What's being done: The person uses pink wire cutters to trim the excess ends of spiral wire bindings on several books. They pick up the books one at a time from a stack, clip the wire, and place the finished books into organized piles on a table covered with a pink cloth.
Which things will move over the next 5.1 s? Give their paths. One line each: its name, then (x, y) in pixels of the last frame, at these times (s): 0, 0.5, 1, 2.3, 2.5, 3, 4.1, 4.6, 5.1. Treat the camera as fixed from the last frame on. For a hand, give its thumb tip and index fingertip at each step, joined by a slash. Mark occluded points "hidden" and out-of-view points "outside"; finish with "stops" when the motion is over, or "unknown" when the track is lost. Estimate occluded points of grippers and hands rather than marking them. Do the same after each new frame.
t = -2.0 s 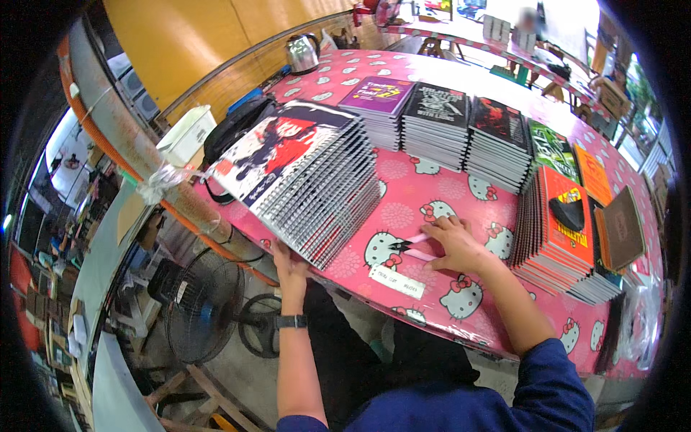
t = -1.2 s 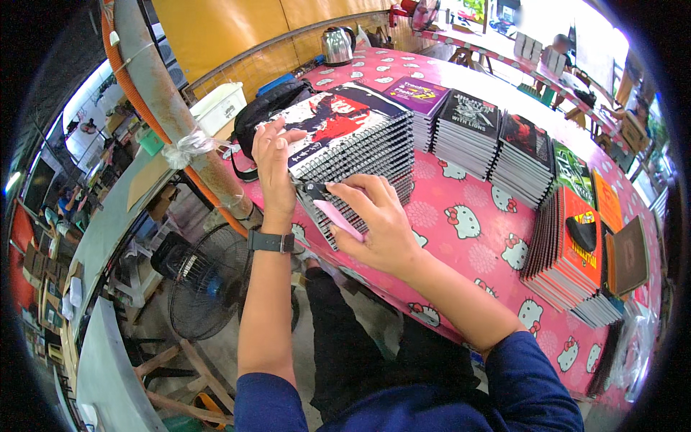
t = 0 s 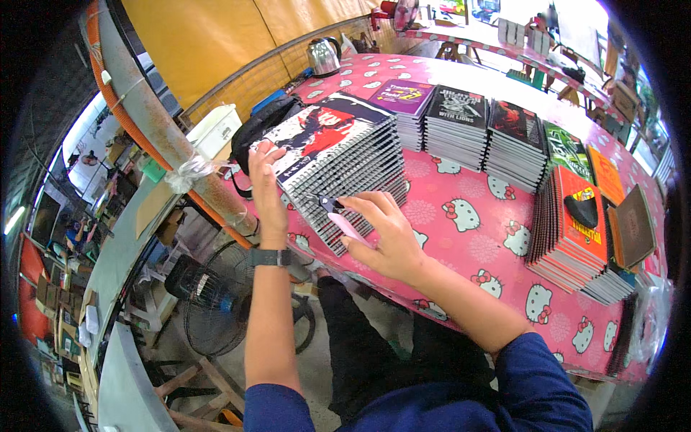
pink wire cutters: (339, 214) (327, 221) (330, 227) (337, 229) (337, 236) (336, 235) (343, 240) (346, 241) (343, 247)
left hand: (264, 165)/(281, 149) (269, 167)/(287, 154) (269, 168)/(286, 153) (266, 167)/(284, 149) (266, 167)/(284, 150) (265, 167)/(284, 151) (263, 146)/(249, 135) (263, 145)/(253, 134) (258, 141)/(257, 135)
right hand: (349, 241)/(346, 203) (339, 242)/(335, 205) (333, 240)/(327, 224) (350, 245)/(342, 219) (345, 246)/(334, 242) (350, 253)/(342, 223) (349, 255)/(345, 234) (354, 260)/(350, 230) (350, 261)/(348, 241)

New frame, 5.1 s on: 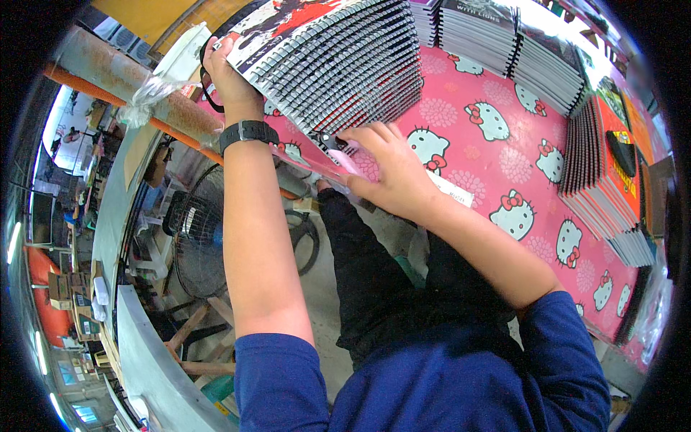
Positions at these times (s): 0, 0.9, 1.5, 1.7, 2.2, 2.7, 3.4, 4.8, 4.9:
pink wire cutters: (340, 152) (349, 153) (357, 157) (353, 162) (355, 168) (356, 163) (360, 174) (368, 166) (371, 169)
right hand: (351, 170)/(347, 144) (361, 178)/(348, 151) (363, 171)/(354, 159) (362, 174)/(354, 154) (364, 174)/(354, 155) (367, 184)/(360, 152) (374, 194)/(362, 163) (375, 178)/(369, 168) (379, 187)/(369, 159)

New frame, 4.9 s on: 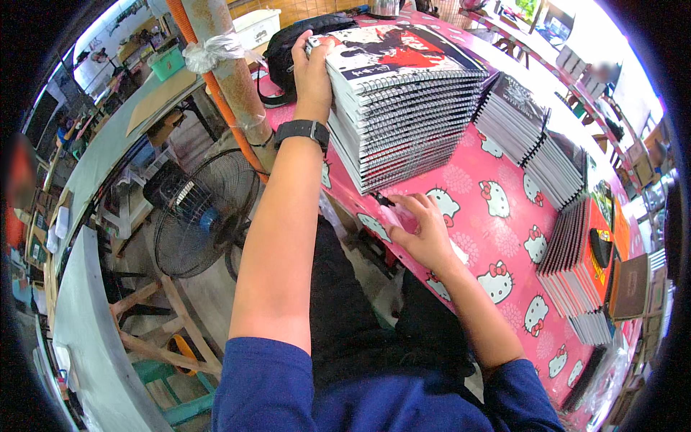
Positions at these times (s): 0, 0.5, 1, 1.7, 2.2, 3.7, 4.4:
stack of spiral notebooks with red, white and navy cover: (399, 97) (399, 97) (399, 97) (399, 97) (399, 97) (396, 104) (430, 134)
left hand: (327, 41)/(312, 31) (327, 40)/(313, 31) (330, 39)/(314, 30) (334, 40)/(317, 30) (338, 40)/(322, 28) (326, 147)/(325, 143) (413, 236)/(403, 210)
right hand: (394, 227)/(392, 199) (391, 224)/(392, 198) (395, 229)/(393, 197) (395, 225)/(395, 198) (403, 206)/(392, 210) (484, 224)/(484, 202) (495, 178)/(480, 168)

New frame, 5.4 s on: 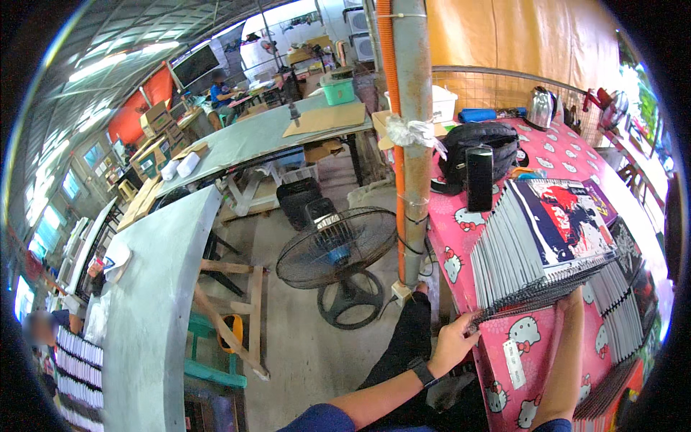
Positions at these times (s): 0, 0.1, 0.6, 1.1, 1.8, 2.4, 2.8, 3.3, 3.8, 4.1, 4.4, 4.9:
pink wire cutters: hidden hidden (558, 374) (558, 374) (558, 374) (558, 374) (558, 374) (552, 379) (564, 357) (560, 329) (548, 320) (543, 296)
left hand: (480, 327)/(478, 307) (478, 331)/(475, 311) (472, 322)/(474, 299) (493, 167)/(505, 171) (476, 167)/(497, 170) (475, 178)/(486, 183) (456, 196)/(465, 195) (506, 299)/(493, 281) (512, 292)/(496, 279) (523, 280)/(508, 246) (519, 276)/(509, 251) (511, 270)/(512, 256)
right hand: (575, 265)/(564, 258) (571, 270)/(562, 266) (558, 357)/(576, 342) (526, 254)/(542, 228) (609, 236)/(598, 231) (606, 253)/(588, 255) (580, 298)/(591, 287) (525, 397)/(568, 379) (558, 382)/(553, 364) (552, 351)/(545, 313) (526, 333)/(534, 307) (536, 311)/(554, 296)

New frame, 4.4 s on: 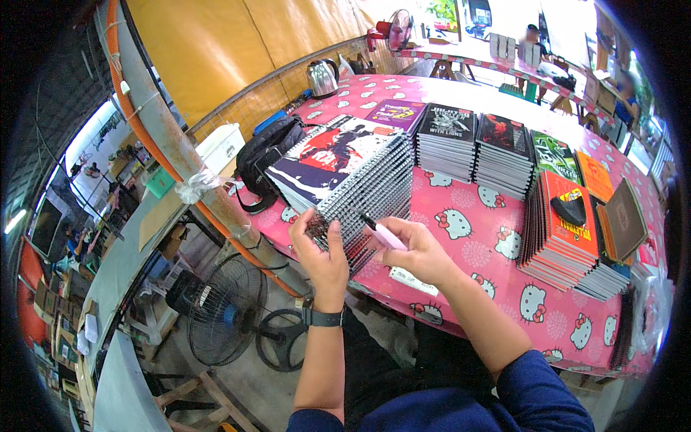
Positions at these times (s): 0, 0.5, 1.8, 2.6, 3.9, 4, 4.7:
pink wire cutters: (381, 232) (359, 220) (367, 229) (369, 234) (362, 242) stops
left hand: (334, 222)/(310, 212) (313, 225)/(313, 214) (305, 223)/(313, 226) (305, 222)/(314, 231) (302, 225)/(308, 234) stops
right hand: (376, 256)/(369, 233) (372, 234)/(376, 211) (375, 244)/(379, 224) (376, 249)/(382, 228) (362, 256)/(370, 234) (363, 257)/(370, 234) (360, 257)/(370, 247)

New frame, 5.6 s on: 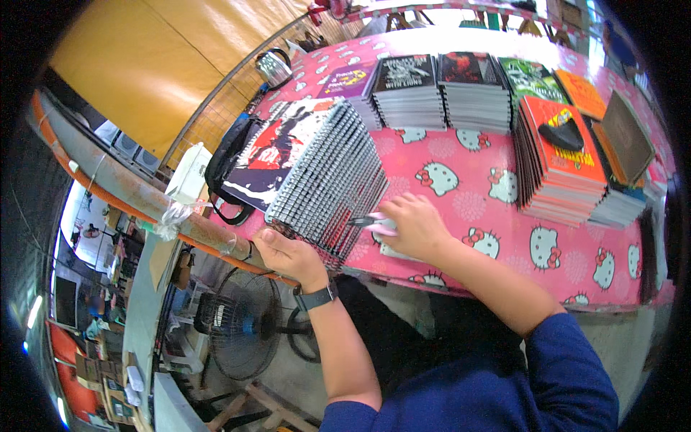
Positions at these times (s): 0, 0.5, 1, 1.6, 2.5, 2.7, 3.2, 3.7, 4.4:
pink wire cutters: (374, 222) (425, 222) (425, 222) (425, 222) (425, 222) (419, 226) (373, 245) (337, 240) (336, 238)
bunch of black wire offcuts: (275, 232) (317, 248) (366, 265) hidden hidden hidden hidden hidden hidden
left hand: (262, 232)/(278, 238) (261, 225)/(275, 230) (349, 255)/(356, 259) (486, 269)/(487, 260) (323, 254)/(304, 241) (309, 241)/(300, 237) (319, 241)/(309, 243) stops
right hand: (380, 236)/(387, 220) (304, 222)/(280, 180) (387, 236)/(353, 244) unknown

